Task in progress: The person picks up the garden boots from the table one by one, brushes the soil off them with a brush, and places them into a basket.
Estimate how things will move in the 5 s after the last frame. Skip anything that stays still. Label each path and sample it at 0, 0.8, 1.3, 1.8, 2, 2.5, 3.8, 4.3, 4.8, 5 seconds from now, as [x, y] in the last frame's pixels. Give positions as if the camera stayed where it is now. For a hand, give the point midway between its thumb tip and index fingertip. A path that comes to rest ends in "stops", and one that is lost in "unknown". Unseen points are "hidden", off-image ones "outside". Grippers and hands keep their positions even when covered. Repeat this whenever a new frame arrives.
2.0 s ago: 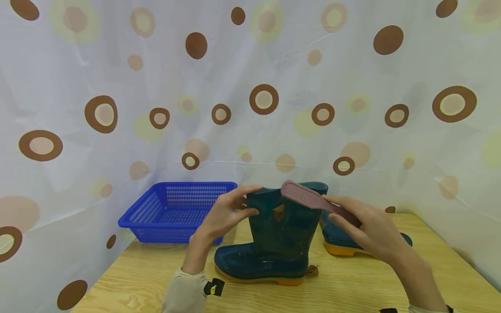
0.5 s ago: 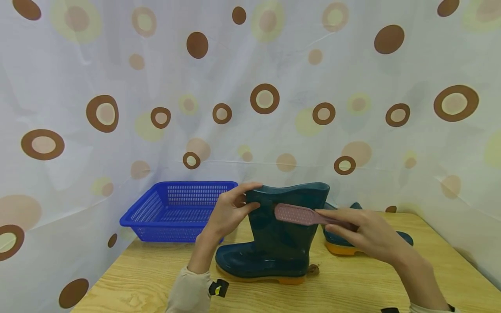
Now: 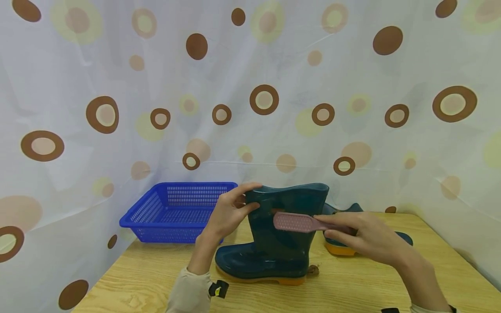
teal rubber boot with orange sole: [279, 242] [279, 242] [279, 241] [279, 241] [277, 242] [277, 240] [284, 246] [282, 239] [267, 215] [253, 198]
pink scrubbing brush: [309, 223] [311, 220] [313, 217] [312, 222] [311, 234] [313, 239] [311, 236] [316, 224] [326, 220] [342, 220]
left hand: [265, 194] [266, 195] [266, 195] [266, 195] [266, 194] [261, 191] [266, 238] [266, 229] [252, 213] [239, 199]
right hand: [324, 223] [324, 220] [327, 220] [323, 223] [321, 232] [322, 237] [321, 234] [328, 226] [340, 226] [352, 227]

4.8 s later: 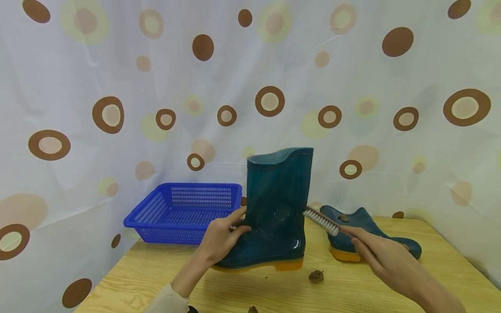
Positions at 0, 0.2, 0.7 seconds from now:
teal rubber boot with orange sole: [272, 218] [257, 200] [221, 175]
pink scrubbing brush: [332, 225] [348, 225] [360, 241]
left hand: [256, 215] [243, 201] [210, 175]
right hand: [347, 231] [359, 233] [370, 247]

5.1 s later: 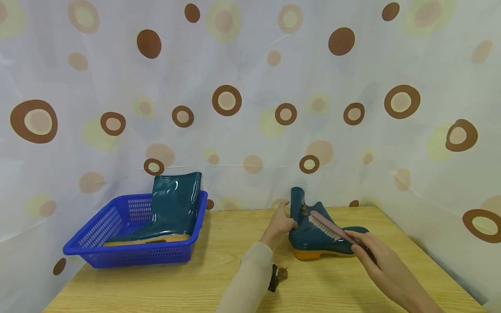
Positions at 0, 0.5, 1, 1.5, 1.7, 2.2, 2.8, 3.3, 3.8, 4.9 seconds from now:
teal rubber boot with orange sole: [320, 230] [313, 224] [293, 223] [267, 228] [257, 232] [237, 238] [230, 241] [227, 245] stops
pink scrubbing brush: [336, 230] [336, 230] [334, 231] [328, 231] [321, 230] [292, 220] [269, 207] [272, 204] [267, 203] [261, 217]
left hand: [296, 210] [293, 202] [274, 203] [251, 208] [240, 211] [217, 218] [215, 222] [210, 207] [214, 212] [212, 213]
right hand: [349, 234] [349, 235] [346, 235] [341, 236] [335, 236] [305, 224] [282, 210] [283, 207] [281, 206] [274, 218]

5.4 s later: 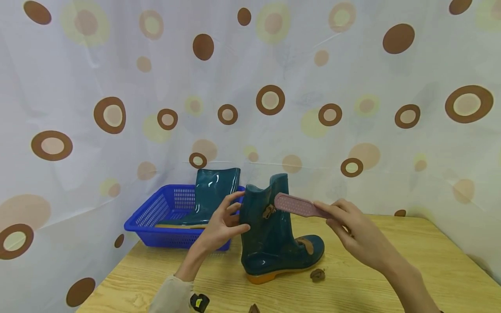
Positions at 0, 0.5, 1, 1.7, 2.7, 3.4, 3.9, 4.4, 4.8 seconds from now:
pink scrubbing brush: [308, 209] [300, 215] [302, 222] [306, 213] [310, 218] [326, 217] [324, 230] [321, 239] [326, 240]
right hand: [323, 212] [315, 217] [315, 224] [320, 216] [322, 220] [336, 218] [331, 229] [327, 239] [333, 241]

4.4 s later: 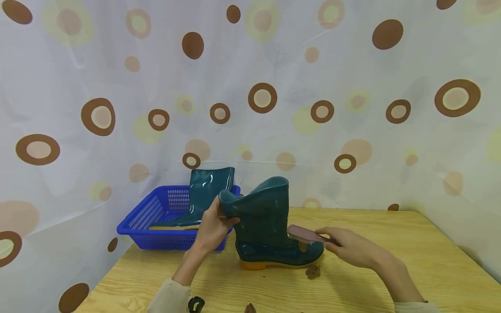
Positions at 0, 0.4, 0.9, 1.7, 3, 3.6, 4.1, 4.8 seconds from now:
pink scrubbing brush: [315, 237] [320, 237] [322, 236] [316, 235] [323, 236] [323, 230] [324, 234] [332, 240]
right hand: [321, 236] [327, 238] [331, 235] [324, 236] [331, 237] [332, 230] [331, 235] [342, 238]

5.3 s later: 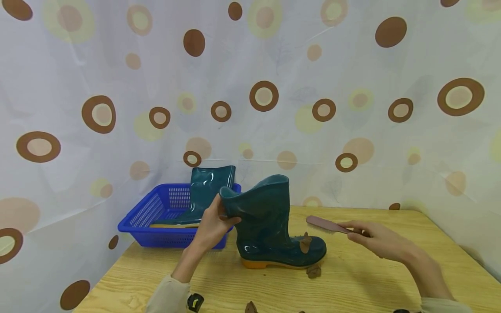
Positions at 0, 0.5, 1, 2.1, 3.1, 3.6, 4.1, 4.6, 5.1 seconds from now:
pink scrubbing brush: [335, 227] [328, 235] [331, 242] [328, 239] [327, 238] [330, 245] [334, 246] [345, 236] [326, 246]
right hand: [343, 229] [336, 234] [341, 240] [337, 237] [336, 236] [340, 242] [344, 244] [353, 236] [336, 242]

